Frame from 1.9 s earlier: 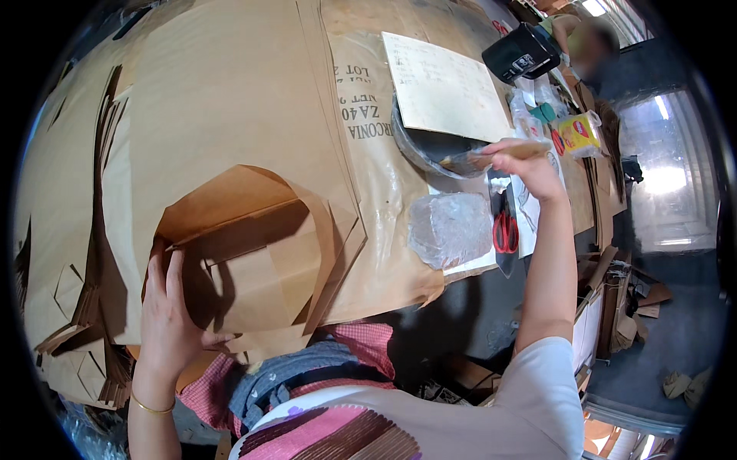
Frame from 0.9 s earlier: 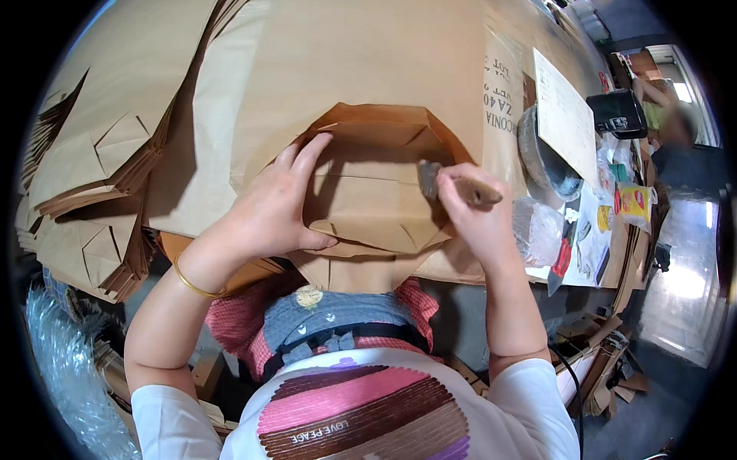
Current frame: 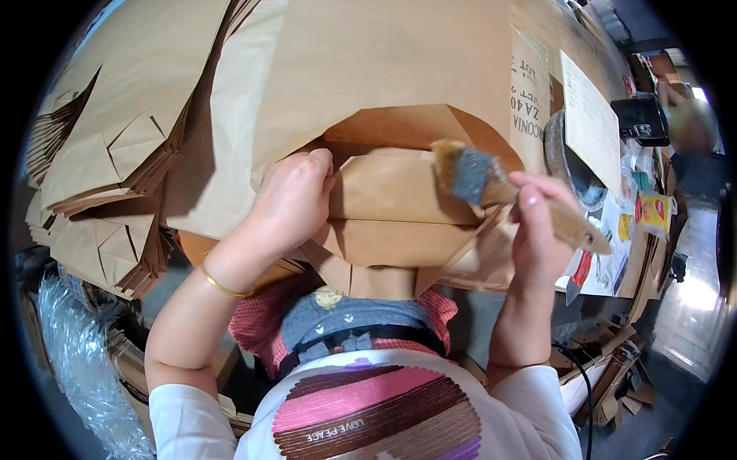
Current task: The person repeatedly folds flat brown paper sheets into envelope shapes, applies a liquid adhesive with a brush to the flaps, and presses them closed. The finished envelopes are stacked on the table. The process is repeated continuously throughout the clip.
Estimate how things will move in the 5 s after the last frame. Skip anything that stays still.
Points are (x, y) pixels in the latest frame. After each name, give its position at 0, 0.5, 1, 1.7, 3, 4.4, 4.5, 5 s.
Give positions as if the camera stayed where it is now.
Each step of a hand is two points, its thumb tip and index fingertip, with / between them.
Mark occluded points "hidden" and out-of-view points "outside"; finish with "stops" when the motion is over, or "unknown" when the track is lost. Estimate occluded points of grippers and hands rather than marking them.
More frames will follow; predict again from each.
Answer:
wooden-handled glue brush: (512, 193) (436, 199) (493, 127) (436, 125) (358, 272) (461, 107) (458, 94) (397, 91)
brown paper bag: (389, 92) (391, 92) (398, 77) (382, 103) (377, 86) (388, 74) (389, 73) (385, 57)
left hand: (328, 183)/(320, 179) (336, 165)/(324, 153) (334, 162)/(337, 164) (328, 161)/(313, 118) (329, 164)/(334, 143) unknown
right hand: (520, 190)/(515, 174) (420, 190)/(419, 194) (528, 148)/(512, 126) (469, 134)/(443, 118) (356, 276)/(342, 265) (452, 106)/(455, 115) (448, 91)/(450, 97) (386, 91)/(394, 92)

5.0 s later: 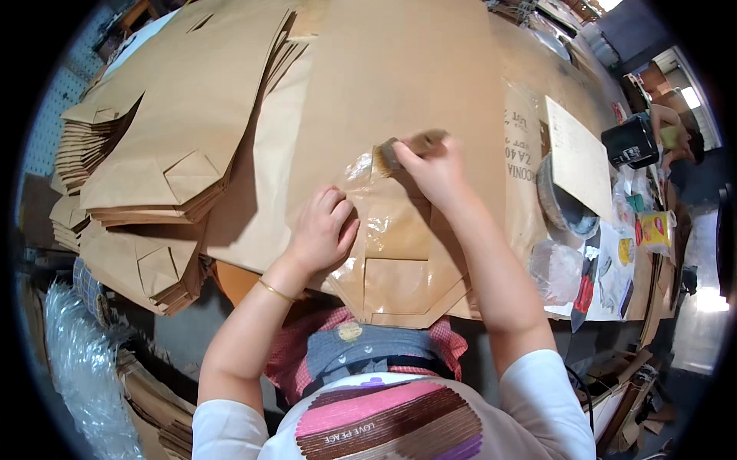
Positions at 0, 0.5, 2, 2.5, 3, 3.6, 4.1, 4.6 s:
wooden-handled glue brush: (408, 151) (564, 251) stops
brown paper bag: (397, 121) (396, 131) (397, 141) (397, 151) (399, 155) (393, 163) (398, 144) (406, 104)
left hand: (353, 221)/(349, 208) (334, 218)/(341, 203) (326, 206)/(329, 198) (326, 264)/(356, 241) (338, 291)/(346, 268) (354, 217)/(331, 219) (376, 262)/(377, 209) (407, 243)/(408, 218)
right hand: (399, 150)/(405, 151) (564, 268)/(563, 251) (461, 222)/(457, 215) (466, 273)/(451, 249) (449, 283)/(450, 273) (429, 226)/(447, 238) (382, 265)/(396, 218) (461, 251)/(474, 225)

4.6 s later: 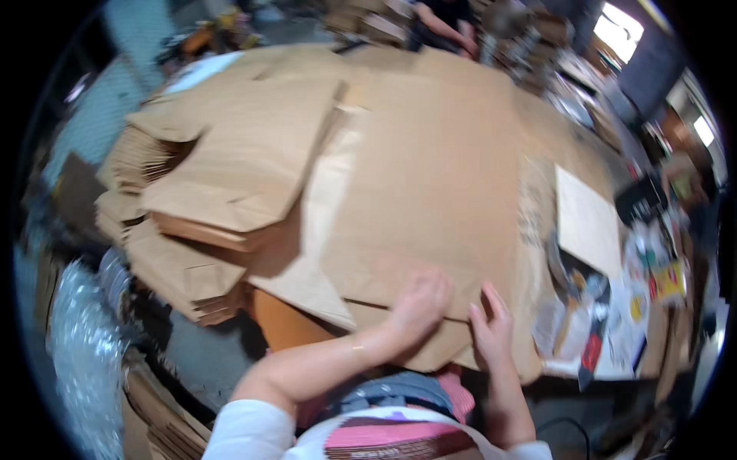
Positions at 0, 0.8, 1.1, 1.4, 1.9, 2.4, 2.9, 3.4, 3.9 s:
brown paper bag: (432, 178) (237, 158) (253, 148) stops
brown paper bag: (438, 348) (438, 348) (438, 348) (434, 204) (430, 212) (431, 218) (438, 219) (433, 218) (432, 218)
left hand: (422, 299)/(425, 278) (196, 226)/(209, 205) (276, 255)/(297, 233) (396, 258)/(392, 232) (361, 273)/(367, 256) (371, 309)/(365, 253) (402, 257)/(392, 234) (388, 237)/(397, 230) (412, 230)/(406, 226)
right hand: (469, 308)/(481, 286) (440, 282)/(437, 280) (457, 297)/(459, 281) (462, 277)/(471, 260) (471, 293)/(470, 285) (445, 314)/(465, 276) (470, 272)/(473, 262) (386, 278)/(397, 290) (431, 314)/(431, 306)

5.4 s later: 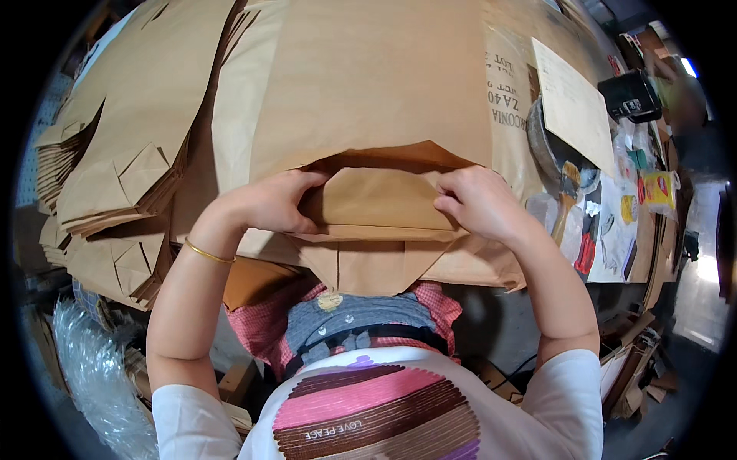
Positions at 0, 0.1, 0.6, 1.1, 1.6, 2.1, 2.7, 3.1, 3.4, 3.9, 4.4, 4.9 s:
wooden-handled glue brush: (565, 204) (565, 204) (562, 217) (598, 179) (603, 177) (368, 204) (505, 226) (419, 197) (446, 206) (447, 212) (439, 136) (422, 137)
brown paper bag: (374, 98) (374, 94) (397, 80) (394, 73) (391, 83) (365, 100) (372, 104) (368, 106) (368, 104) (370, 108) (376, 95) (369, 113)
left hand: (309, 216)/(330, 186) (318, 203)/(322, 180) (328, 246)/(319, 202) (305, 266)/(313, 178) (331, 260)/(333, 144) (340, 255)/(337, 148) (326, 244)/(311, 204) (327, 236)/(308, 218) (324, 188)/(318, 187) (331, 175)/(321, 168) (343, 179)/(345, 176) (334, 178)/(320, 139)
right hand: (435, 210)/(446, 205) (433, 199)/(442, 196) (565, 241)/(561, 217) (595, 173)/(592, 171) (622, 176)/(611, 171) (359, 193)/(356, 198) (496, 217)/(490, 216) (416, 198)/(409, 184) (448, 191)/(446, 191) (434, 203)/(434, 207) (476, 152)/(457, 131) (454, 146)/(428, 131)

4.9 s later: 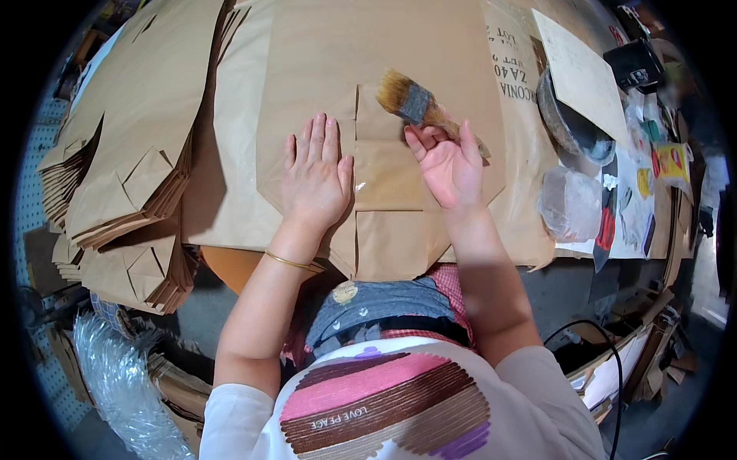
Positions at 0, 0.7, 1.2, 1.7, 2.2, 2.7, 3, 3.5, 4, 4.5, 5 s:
wooden-handled glue brush: (432, 114) (449, 261) (399, 284) (403, 303) (417, 308) (465, 101) (417, 98) (477, 141) (580, 180) stops
brown paper bag: (374, 94) (382, 79) (378, 77) (386, 85) (387, 84) (382, 72) (381, 68) (383, 64) (377, 75) (379, 92) (379, 91)
left hand: (344, 163)/(326, 124) (342, 184)/(341, 138) (341, 169)/(343, 138) (343, 159)/(351, 139) (338, 160)/(347, 138) (337, 171)/(350, 146) (334, 176)/(335, 155) (336, 171)/(334, 159) (318, 140)/(318, 101) (304, 187)/(321, 161) (323, 239)/(341, 217)
right hand: (466, 121)/(437, 108) (454, 274)/(446, 260) (394, 291)/(383, 273) (405, 313)/(394, 303) (421, 317)/(419, 305) (450, 103)/(457, 109) (401, 94)/(402, 94) (477, 143)/(471, 115) (490, 168)/(489, 155) (468, 195)/(450, 172) (465, 243)/(457, 220)

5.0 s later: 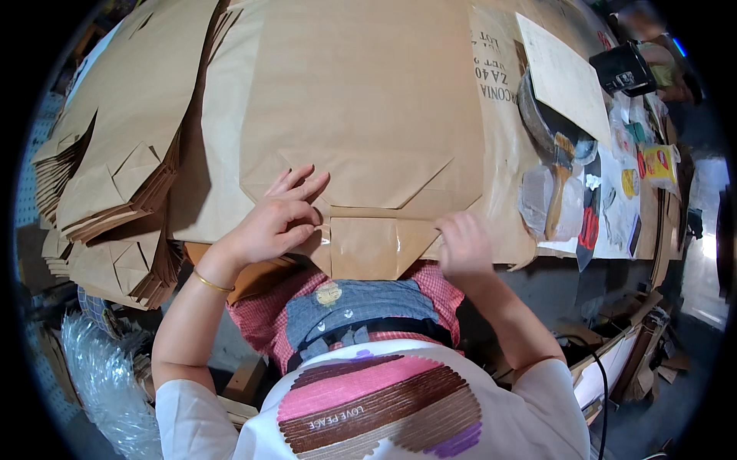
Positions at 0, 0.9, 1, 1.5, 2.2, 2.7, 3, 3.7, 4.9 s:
brown paper bag: (363, 94) (363, 98) (363, 90) (357, 76) (126, 108) (147, 98) stops
brown paper bag: hidden (364, 244) (364, 244) (364, 244) (364, 244) (364, 244) (363, 81) (367, 91) (359, 84)
left hand: (304, 236)/(322, 215) (320, 153)/(297, 159) (322, 161)/(304, 153) (344, 204)/(335, 156) (93, 193)/(92, 182) (222, 210)/(231, 182) (319, 141)/(313, 117) (348, 214)/(336, 152) (294, 140)/(309, 125)
right hand: (444, 242)/(436, 218) (406, 156)/(426, 166) (405, 162)/(423, 167) (411, 187)/(433, 145) (397, 153)/(392, 148) (441, 162)/(446, 140) (410, 147)/(419, 122) (364, 218)/(370, 155) (315, 161)/(325, 165)

